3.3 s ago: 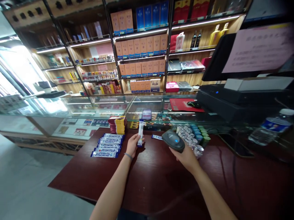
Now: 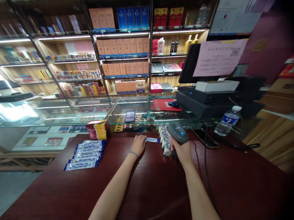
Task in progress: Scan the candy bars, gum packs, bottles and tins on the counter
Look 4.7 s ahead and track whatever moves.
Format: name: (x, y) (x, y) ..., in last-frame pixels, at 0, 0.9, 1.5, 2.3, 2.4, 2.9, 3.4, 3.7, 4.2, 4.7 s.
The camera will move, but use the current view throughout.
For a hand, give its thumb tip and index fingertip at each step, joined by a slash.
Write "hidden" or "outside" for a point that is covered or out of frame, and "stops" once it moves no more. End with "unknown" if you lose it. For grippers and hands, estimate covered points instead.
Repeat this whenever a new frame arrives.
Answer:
dark gray barcode scanner: (177, 133) (162, 140) (151, 144) (155, 142) (154, 143) (148, 146) (168, 135) (189, 131) (201, 133) (191, 133)
blue and white candy bar: (152, 140) (127, 136) (126, 135) (90, 146) (89, 146) (91, 146) hidden hidden hidden hidden
small gum bottle with yellow label: hidden hidden hidden hidden hidden hidden hidden (168, 153) (169, 150) (146, 135)
left hand: (145, 142)/(148, 138) (126, 136)/(127, 136) (125, 136)/(126, 135) (82, 153)/(85, 147) (82, 156)/(87, 149) (86, 158)/(90, 151) (120, 142)/(122, 137) (150, 143)/(151, 135) (169, 153)/(170, 144) (143, 134)/(139, 127)

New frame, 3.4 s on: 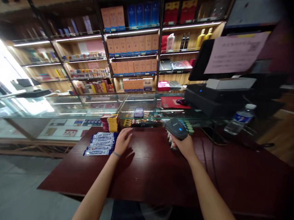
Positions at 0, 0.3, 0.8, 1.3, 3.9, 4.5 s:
dark gray barcode scanner: (176, 129) (198, 126) (210, 128) (200, 128) (199, 135) (219, 133)
small gum bottle with yellow label: hidden (177, 146) (177, 143) (155, 128) (125, 124) (125, 124)
left hand: (131, 134)/(133, 129) (159, 136)/(159, 129) (177, 147)/(178, 138) (153, 128)/(148, 121) (128, 125)/(124, 120) (179, 141)/(178, 132)
right hand: (172, 133)/(174, 135) (190, 130)/(193, 135) (201, 131)/(203, 136) (189, 132)/(192, 130) (188, 138)/(190, 143) (206, 134)/(210, 136)

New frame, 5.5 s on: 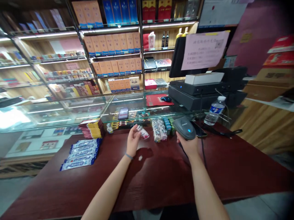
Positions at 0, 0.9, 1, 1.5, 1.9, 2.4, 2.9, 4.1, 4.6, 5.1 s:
dark gray barcode scanner: (185, 128) (148, 151) (149, 151) (155, 145) (158, 145) (160, 143) (169, 136) (183, 129) (157, 141) (151, 151)
small gum bottle with pink label: (143, 133) (124, 135) (122, 135) (116, 129) stops
small gum bottle with yellow label: hidden hidden hidden hidden hidden hidden hidden (151, 133) (124, 131) (124, 132)
right hand: (176, 132)/(179, 132) (154, 157)/(149, 151) (154, 156)/(149, 149) (157, 150)/(154, 139) (159, 149)/(155, 138) (161, 148)/(159, 137) (164, 140)/(167, 132) (175, 133)/(178, 131) (157, 148)/(156, 136) (155, 156)/(151, 150)

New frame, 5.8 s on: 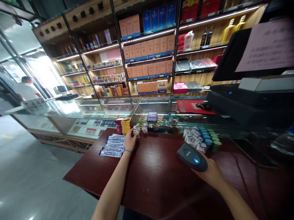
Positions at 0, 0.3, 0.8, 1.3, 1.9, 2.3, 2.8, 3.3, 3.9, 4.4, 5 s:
dark gray barcode scanner: (192, 158) (192, 158) (194, 158) (195, 157) (219, 150) (231, 150) (247, 151) (231, 150) (181, 165) (185, 160) (190, 159)
small gum bottle with pink label: (201, 149) (201, 149) (201, 149) (201, 149) (201, 149) (201, 149) (202, 150) (167, 138) (145, 134) (145, 134) (144, 129)
left hand: (137, 133)/(134, 128) (137, 136)/(136, 130) (138, 136)/(136, 130) (136, 135)/(135, 129) (140, 134)/(138, 130) (185, 146)/(182, 138) (204, 153)/(205, 146) (167, 138)/(162, 131) (142, 133)/(145, 130) (142, 131)/(142, 130) (146, 133)/(143, 128)
right hand: (193, 164)/(190, 153) (193, 164)/(190, 154) (193, 164)/(191, 154) (194, 164)/(193, 149) (210, 154)/(212, 149) unknown

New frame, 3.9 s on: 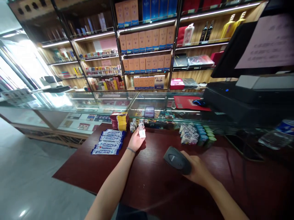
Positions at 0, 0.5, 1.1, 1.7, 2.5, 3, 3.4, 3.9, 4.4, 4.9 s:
dark gray barcode scanner: (177, 161) (181, 156) (186, 155) (187, 154) (217, 150) (238, 147) (208, 151) (181, 154) (175, 161) (183, 155)
small gum bottle with yellow label: hidden hidden hidden hidden (188, 138) (186, 137) (174, 134) (148, 131) (148, 131) (130, 123)
left hand: (139, 128)/(141, 126) (139, 127)/(138, 125) (142, 129)/(139, 124) (142, 129)/(138, 123) (176, 136)/(171, 128) (187, 143)/(186, 132) (175, 136)/(167, 127) (145, 131)/(146, 128) (147, 131)/(149, 128) (134, 125)/(130, 121)
right hand: (183, 168)/(177, 157) (184, 164)/(179, 152) (187, 162)/(184, 152) (186, 161)/(184, 152) unknown

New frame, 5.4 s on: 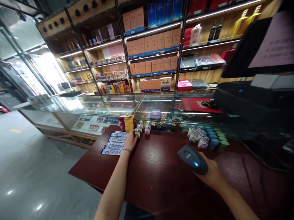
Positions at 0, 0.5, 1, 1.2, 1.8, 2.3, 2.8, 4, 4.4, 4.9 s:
dark gray barcode scanner: (192, 159) (193, 159) (220, 151) (232, 150) (249, 151) (243, 150) (202, 156) (198, 158) (200, 158) (208, 157)
small gum bottle with pink label: (203, 143) (203, 143) (203, 143) (203, 143) (204, 143) (195, 139) (155, 137) (145, 132) stops
left hand: (139, 136)/(137, 132) (138, 136)/(136, 129) (149, 133)/(146, 127) (176, 139)/(173, 131) (205, 147)/(206, 136) (197, 144)/(195, 136) (153, 134)/(154, 131) (146, 134)/(145, 129) (146, 135)/(144, 129) (146, 134)/(142, 127)
right hand: (194, 166)/(192, 155) (195, 165)/(193, 155) (214, 156)/(220, 148) (224, 155)/(231, 148) (236, 155)/(247, 149) (233, 155)/(242, 149) (202, 163)/(202, 150) (198, 164)/(197, 154) (199, 164)/(199, 153) (203, 161)/(205, 152)

